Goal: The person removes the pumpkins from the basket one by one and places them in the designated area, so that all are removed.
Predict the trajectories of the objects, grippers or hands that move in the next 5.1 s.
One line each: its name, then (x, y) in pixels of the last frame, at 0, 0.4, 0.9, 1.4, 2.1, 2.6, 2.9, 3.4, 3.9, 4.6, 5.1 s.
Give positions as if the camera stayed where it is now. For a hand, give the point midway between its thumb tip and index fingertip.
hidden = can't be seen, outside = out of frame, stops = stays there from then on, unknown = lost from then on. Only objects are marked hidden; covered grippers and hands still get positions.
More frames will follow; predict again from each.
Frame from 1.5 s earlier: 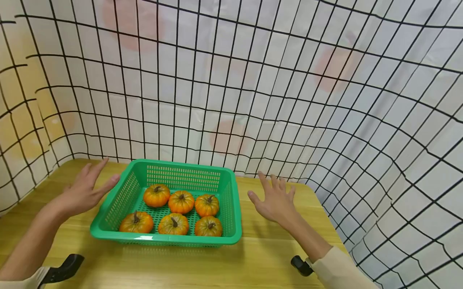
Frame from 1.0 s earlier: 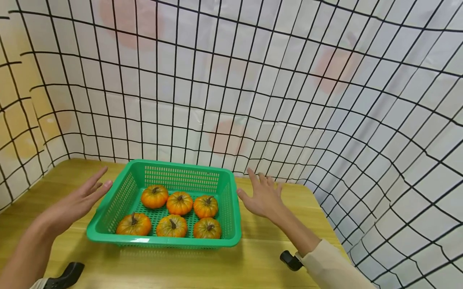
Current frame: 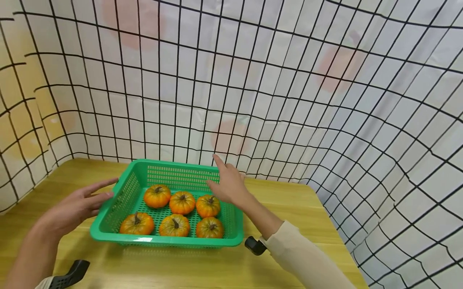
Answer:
small orange pumpkin: (157, 196) (157, 196) (157, 196) (157, 196) (157, 196) (157, 196) (157, 196) (156, 195) (156, 194) (159, 192) (164, 183)
right hand: (214, 167) (192, 166) (175, 168) (160, 171) (155, 182) (157, 185) (157, 187) (159, 190) (157, 193) (159, 190) (165, 183)

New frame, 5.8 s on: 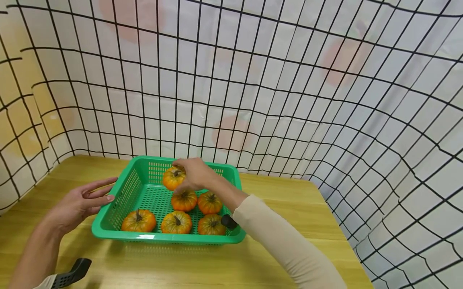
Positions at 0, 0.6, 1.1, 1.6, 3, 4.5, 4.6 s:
small orange pumpkin: (174, 178) (189, 174) (211, 165) (228, 164) (262, 188) (263, 192) (263, 192)
right hand: (176, 177) (190, 173) (211, 165) (230, 164) (265, 186) (266, 190) (266, 190)

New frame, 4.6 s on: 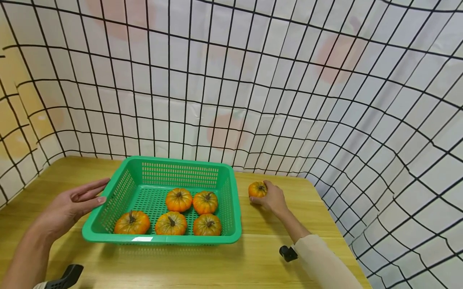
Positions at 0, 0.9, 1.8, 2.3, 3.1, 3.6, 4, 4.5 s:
right hand: (261, 189) (263, 175) (229, 163) (205, 167) (179, 182) (179, 193) (179, 197) (178, 199)

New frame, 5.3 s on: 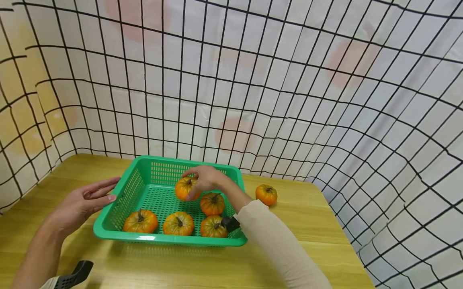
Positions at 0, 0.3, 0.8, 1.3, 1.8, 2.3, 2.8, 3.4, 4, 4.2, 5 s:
small orange pumpkin: (187, 189) (196, 177) (224, 168) (258, 172) (287, 183) (293, 195) (292, 200) stops
right hand: (187, 186) (196, 174) (223, 165) (256, 169) (286, 178) (295, 191) stops

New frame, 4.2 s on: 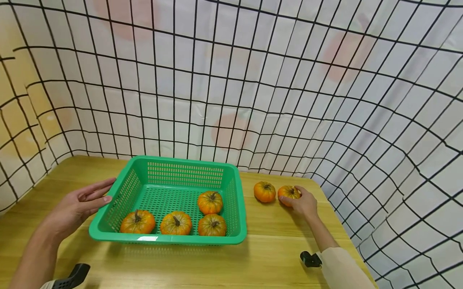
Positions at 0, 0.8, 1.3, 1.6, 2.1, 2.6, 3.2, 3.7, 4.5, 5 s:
right hand: (292, 191) (294, 190) (292, 176) (280, 171) (253, 171) (228, 178) (212, 188) (209, 192) (205, 196) (206, 198)

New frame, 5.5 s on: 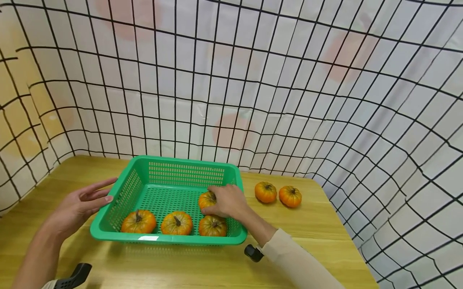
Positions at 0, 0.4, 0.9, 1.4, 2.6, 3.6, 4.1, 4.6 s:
small orange pumpkin: (209, 203) (209, 203) (209, 203) (209, 197) (213, 183) (239, 180) (256, 184) (267, 195)
right hand: (208, 200) (208, 200) (208, 200) (208, 194) (213, 180) (239, 176) (255, 179) (266, 192)

